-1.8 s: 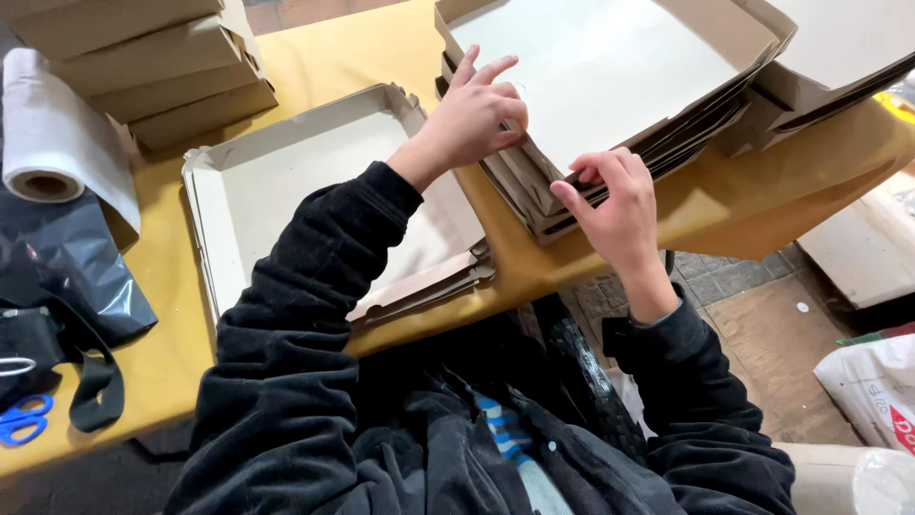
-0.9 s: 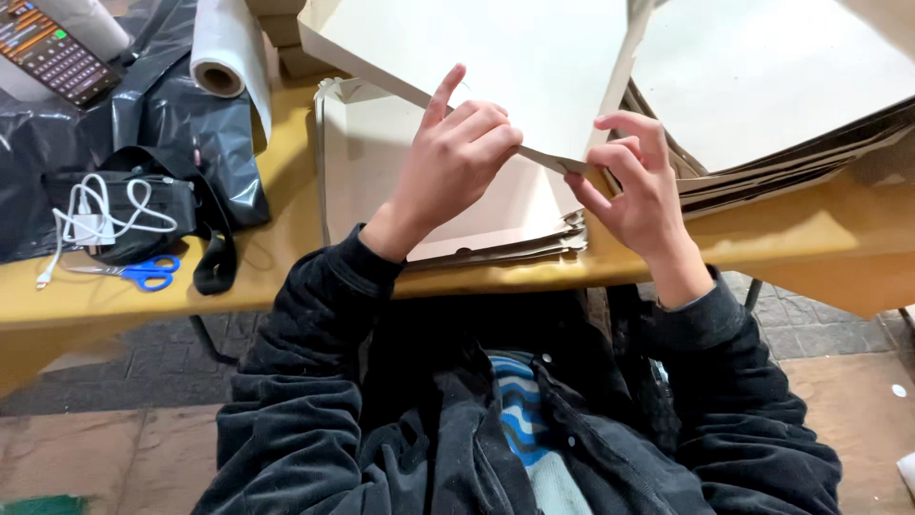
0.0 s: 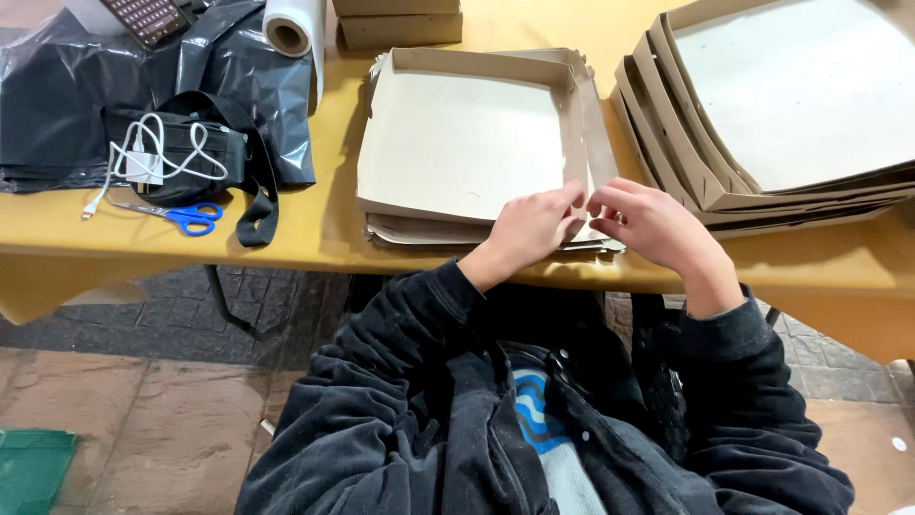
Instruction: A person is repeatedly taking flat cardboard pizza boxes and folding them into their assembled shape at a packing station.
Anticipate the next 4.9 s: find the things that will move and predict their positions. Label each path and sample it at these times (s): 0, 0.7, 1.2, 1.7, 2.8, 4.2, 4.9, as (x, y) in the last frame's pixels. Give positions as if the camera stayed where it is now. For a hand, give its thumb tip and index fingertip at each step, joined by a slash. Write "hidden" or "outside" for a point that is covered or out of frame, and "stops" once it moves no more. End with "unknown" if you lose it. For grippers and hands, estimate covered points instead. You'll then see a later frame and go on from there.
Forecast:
cardboard pizza box tray: (469, 139) (469, 142) (499, 147) (489, 148) (501, 156) (521, 172) (453, 152)
left hand: (577, 223)/(580, 204) (564, 215)/(567, 204) (442, 206)/(452, 205) (411, 214)/(423, 228) (440, 238)/(438, 239) (431, 223)/(429, 224) (480, 239)/(473, 234)
right hand: (591, 223)/(595, 210) (578, 237)/(584, 225) (643, 202)/(637, 196) (591, 214)/(571, 198) (536, 234)/(517, 232) (560, 267)/(545, 268) (530, 247)/(527, 220)

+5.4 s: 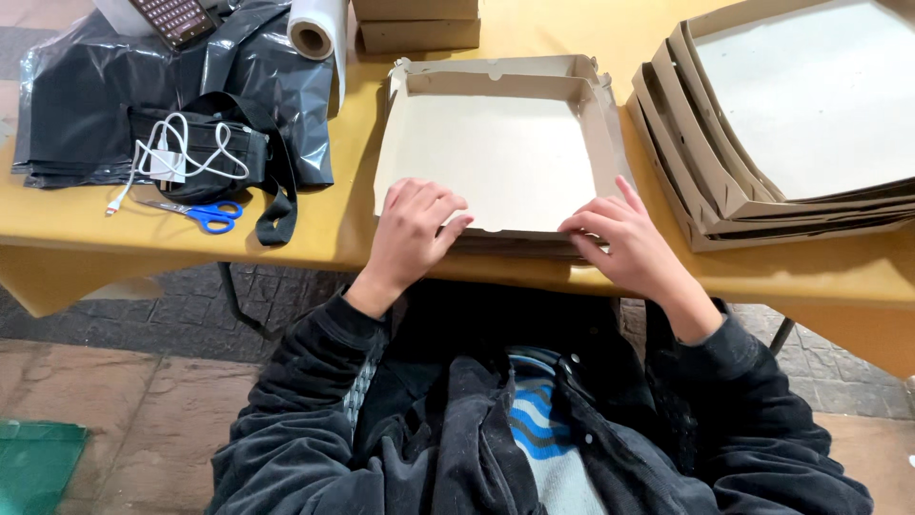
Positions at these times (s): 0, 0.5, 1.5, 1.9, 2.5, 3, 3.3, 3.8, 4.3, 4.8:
cardboard pizza box tray: (490, 154) (524, 161) (518, 155) (520, 156) (533, 153) (520, 153) stops
left hand: (472, 219)/(466, 205) (444, 217)/(447, 217) (487, 253)/(496, 241) (487, 249)/(491, 234) (447, 223)/(443, 217) (400, 201)/(417, 209) (396, 192)/(417, 198) (414, 192)/(431, 182) (422, 196)/(434, 191) (417, 238)/(415, 210)
right hand: (570, 238)/(564, 230) (632, 225)/(631, 219) (602, 214)/(602, 188) (548, 255)/(545, 244) (645, 188)/(640, 198) (636, 194)/(633, 181) (626, 201)/(629, 184) (626, 201)/(625, 184) (627, 201)/(628, 185) (629, 205)/(636, 167)

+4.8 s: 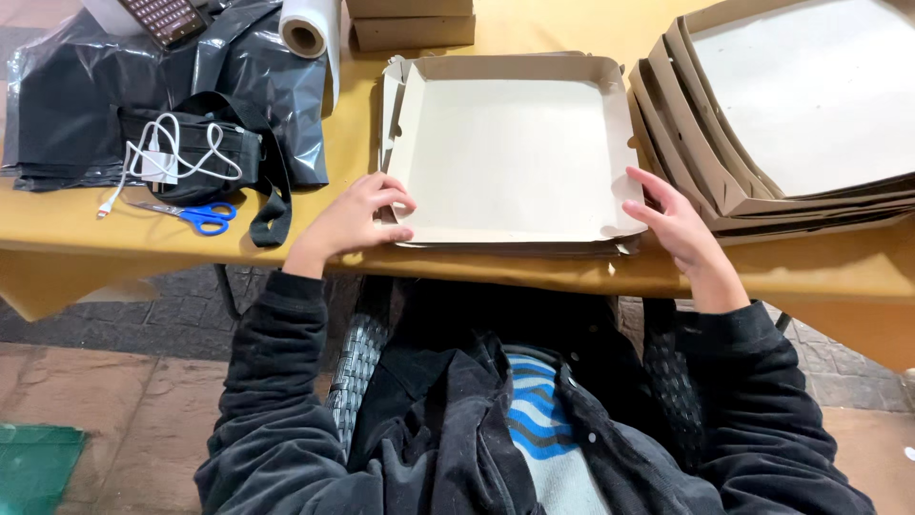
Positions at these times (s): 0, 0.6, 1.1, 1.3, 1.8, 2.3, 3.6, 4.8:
cardboard pizza box tray: (815, 92) (815, 92) (815, 92) (815, 92) (815, 92) (815, 92) (875, 72) (703, 99)
left hand: (414, 239)/(412, 210) (412, 241)/(398, 211) (416, 242)/(403, 224) (415, 243)/(399, 229) (421, 242)/(404, 228) (526, 263)/(529, 236) (581, 268)/(590, 224) (562, 280)/(576, 232)
right hand: (626, 204)/(634, 166) (626, 221)/(627, 170) (629, 209)/(629, 163) (625, 206)/(623, 170) (618, 232)/(626, 189) (697, 190)/(697, 167) (785, 151)/(779, 156) (617, 204)/(632, 197)

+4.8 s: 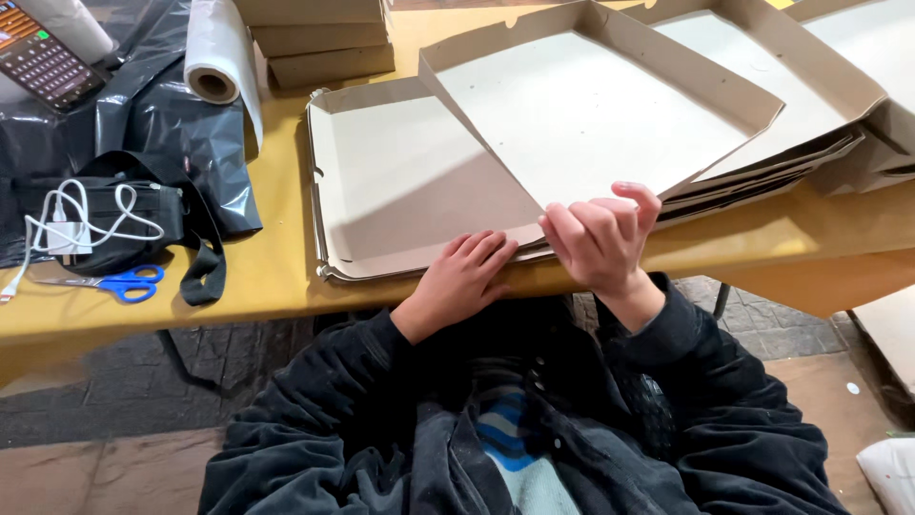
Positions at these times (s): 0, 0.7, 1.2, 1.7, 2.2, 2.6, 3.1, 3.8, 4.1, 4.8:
cardboard pizza box tray: (593, 112) (447, 151) (448, 156) (424, 172) (426, 170) (424, 169) (427, 166) stops
left hand: (509, 291)/(515, 243) (487, 314)/(484, 290) (484, 316)/(492, 290) (484, 317)/(498, 288) (490, 283)/(493, 249) (496, 267)/(497, 242) (539, 212)/(527, 212) (536, 208)/(523, 214) (535, 203)/(523, 210) (523, 250)/(530, 231)
right hand: (538, 216)/(551, 207) (509, 237)/(514, 228) (527, 235)/(516, 231) (532, 228)/(523, 224) (530, 228)/(521, 212) (554, 210)/(541, 202) (555, 211)/(548, 209) (546, 214)/(549, 208) (547, 214)/(548, 210) (582, 214)/(572, 214)

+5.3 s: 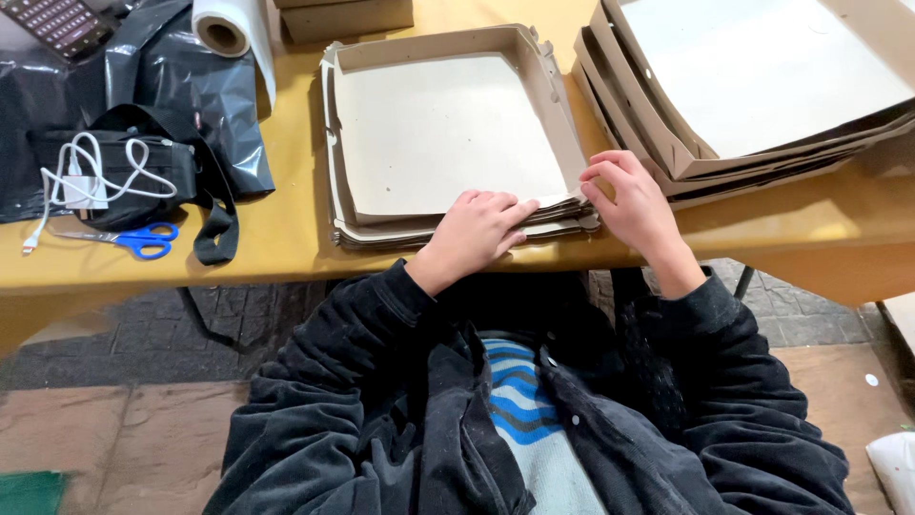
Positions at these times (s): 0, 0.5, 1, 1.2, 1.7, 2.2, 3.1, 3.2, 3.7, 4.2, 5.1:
cardboard pizza box tray: (446, 129) (445, 129) (441, 136) (443, 135) (447, 134) (448, 134) (443, 135) (444, 133) (442, 136) (450, 139) (454, 149)
left hand: (523, 236)/(536, 204) (385, 195)/(387, 193) (356, 205)/(352, 200) (364, 202)/(358, 197) (377, 199)/(365, 196) (379, 199)/(366, 197) (342, 221)/(351, 200) (343, 220)/(350, 198) (344, 111)/(341, 111) (349, 51)/(348, 41) (343, 55)/(339, 48)
right hand: (586, 189)/(585, 180) (468, 215)/(464, 202) (366, 236)/(361, 219) (365, 232)/(364, 217) (373, 225)/(372, 215) (376, 228)/(376, 218) (377, 267)/(353, 239) (379, 269)/(353, 238) (386, 184)/(375, 168) (390, 55)/(385, 52) (372, 54)/(366, 40)

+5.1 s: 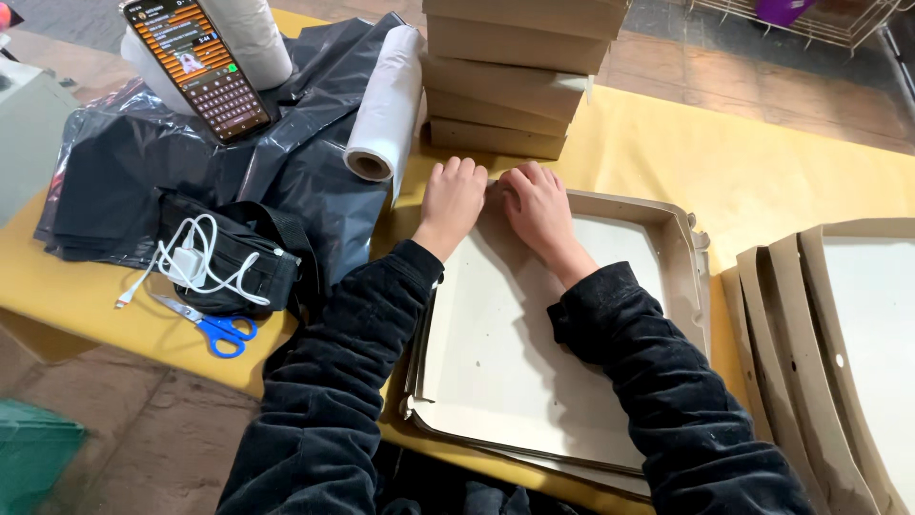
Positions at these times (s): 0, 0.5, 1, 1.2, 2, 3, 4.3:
left hand: (476, 188)/(475, 184) (476, 207)/(467, 187) (501, 212)/(485, 198) (557, 233)/(546, 214) (681, 235)/(675, 235) (669, 236)/(680, 229) (674, 227)/(679, 223)
right hand: (505, 197)/(505, 184) (516, 199)/(516, 176) (670, 201)/(667, 189) (732, 235)/(727, 222) (685, 256)/(686, 244) (685, 252)/(685, 241) (691, 243)/(686, 234)

